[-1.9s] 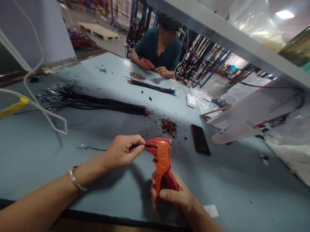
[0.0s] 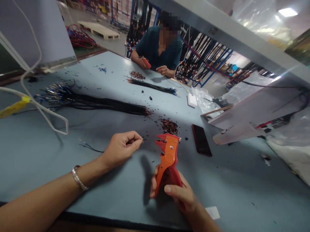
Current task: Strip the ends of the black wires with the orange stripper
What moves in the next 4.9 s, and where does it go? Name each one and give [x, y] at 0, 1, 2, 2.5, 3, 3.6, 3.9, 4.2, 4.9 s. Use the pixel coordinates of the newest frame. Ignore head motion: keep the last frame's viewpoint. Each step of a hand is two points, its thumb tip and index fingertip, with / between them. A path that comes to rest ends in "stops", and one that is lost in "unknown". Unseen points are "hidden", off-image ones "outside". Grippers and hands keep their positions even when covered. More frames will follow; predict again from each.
orange wire stripper: [169, 159] [174, 142] [164, 145] [166, 144] [178, 145] [172, 151] stops
thin black wire: [102, 152] [150, 135] [111, 155] [114, 154] [150, 134] stops
left hand: [142, 141]/[141, 145] [160, 135]/[161, 137] [165, 142]/[165, 142] [167, 141]/[166, 143] [158, 134]/[159, 136] [158, 132]/[158, 135] [157, 132]/[157, 135] [156, 133]/[157, 135] [157, 134]/[157, 138]
right hand: [166, 190]/[157, 175] [165, 165]/[164, 148] [165, 156]/[168, 141] [169, 158]/[167, 150] [178, 163]/[169, 152] [175, 172]/[161, 157] [175, 171]/[163, 157] [173, 171]/[161, 160] [171, 166]/[165, 163]

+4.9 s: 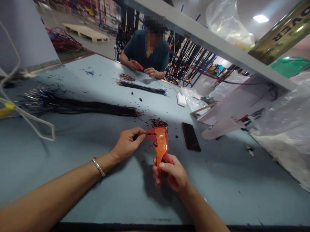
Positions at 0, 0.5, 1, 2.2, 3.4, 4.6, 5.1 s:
orange wire stripper: [161, 149] [163, 149] [169, 144] [153, 146] [165, 147] [162, 148] [163, 149]
thin black wire: [137, 135] [138, 135] [136, 134] [139, 143] [139, 134] stops
left hand: [146, 135]/[146, 138] [146, 135]/[147, 138] [145, 133]/[144, 136] [154, 146]/[154, 146] [148, 133]/[149, 135] [148, 134]/[148, 137] [148, 133]/[148, 137]
right hand: [159, 164]/[155, 163] [157, 164]/[158, 166] [165, 159]/[160, 150] [158, 159]/[156, 145] [165, 162]/[157, 153] [160, 165]/[156, 160] [157, 164]/[156, 163]

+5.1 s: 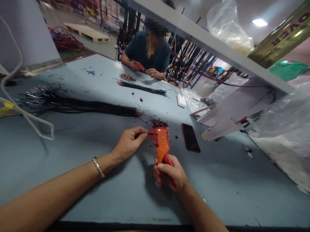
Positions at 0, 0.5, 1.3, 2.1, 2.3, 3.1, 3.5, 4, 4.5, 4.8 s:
orange wire stripper: [163, 149] [164, 148] [151, 151] [155, 146] [156, 146] [163, 148] [161, 148] stops
thin black wire: [139, 135] [138, 135] [137, 140] [141, 143] [141, 142] [138, 134] stops
left hand: [148, 133]/[148, 137] [147, 133]/[147, 136] [152, 143]/[149, 143] [156, 143]/[154, 147] [156, 142]/[154, 146] [146, 134]/[146, 137] stops
right hand: [157, 164]/[156, 163] [158, 163]/[159, 163] [156, 162]/[156, 148] [159, 159]/[158, 151] [161, 160]/[158, 154] [163, 162]/[155, 155] [161, 165]/[153, 157] stops

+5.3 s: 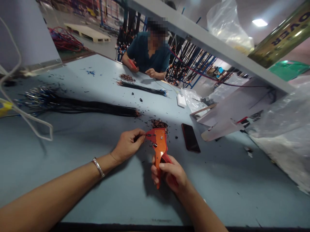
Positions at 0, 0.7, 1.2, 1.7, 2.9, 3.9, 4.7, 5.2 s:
right hand: [160, 165]/[155, 162] [157, 165]/[157, 166] [159, 164]/[160, 165] [163, 167]/[154, 160] [162, 167]/[155, 164] [163, 169]/[156, 165] [163, 169]/[155, 165] [163, 168]/[158, 167]

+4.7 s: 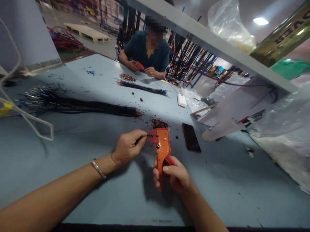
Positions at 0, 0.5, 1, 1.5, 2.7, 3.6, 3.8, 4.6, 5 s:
orange wire stripper: [164, 150] [165, 150] [165, 151] [166, 149] [183, 142] [168, 148] [155, 152] [155, 149] [155, 148]
thin black wire: [139, 139] [140, 138] [140, 140] [140, 139] [141, 138] [138, 136] [110, 155] stops
left hand: [146, 137]/[148, 139] [146, 137]/[148, 139] [147, 138]/[149, 139] [147, 138]/[150, 139] [148, 136]/[149, 139] [148, 135]/[149, 139] [153, 142]/[152, 144] [154, 148]/[156, 148] [156, 148]/[157, 148]
right hand: [163, 169]/[156, 165] [163, 168]/[158, 168] [162, 168]/[161, 171] [162, 166]/[164, 171] [183, 158]/[176, 151] [163, 163]/[162, 150] [162, 162]/[160, 146] [162, 163]/[159, 145] [162, 162]/[159, 148]

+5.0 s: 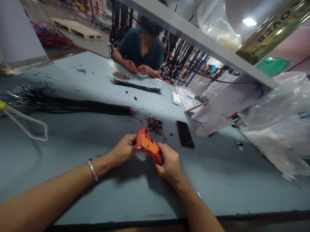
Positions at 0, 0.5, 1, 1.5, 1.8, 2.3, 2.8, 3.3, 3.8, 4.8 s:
orange wire stripper: [149, 146] [150, 146] [150, 145] [157, 145] [158, 144] [157, 146] stops
thin black wire: [102, 155] [103, 154] [103, 154] [134, 134] [134, 133] [133, 134] stops
left hand: [150, 146]/[151, 146] [151, 147]/[150, 148] [150, 143]/[149, 148] [142, 133]/[145, 132] [140, 132]/[143, 132] [140, 132]/[142, 135] stops
right hand: [157, 159]/[153, 146] [156, 159]/[154, 152] [157, 158]/[154, 154] [158, 163]/[150, 155] [160, 160]/[151, 152] [158, 163]/[149, 155] [157, 164]/[148, 157] [156, 166]/[148, 159] [156, 163]/[149, 159] [153, 162]/[153, 164]

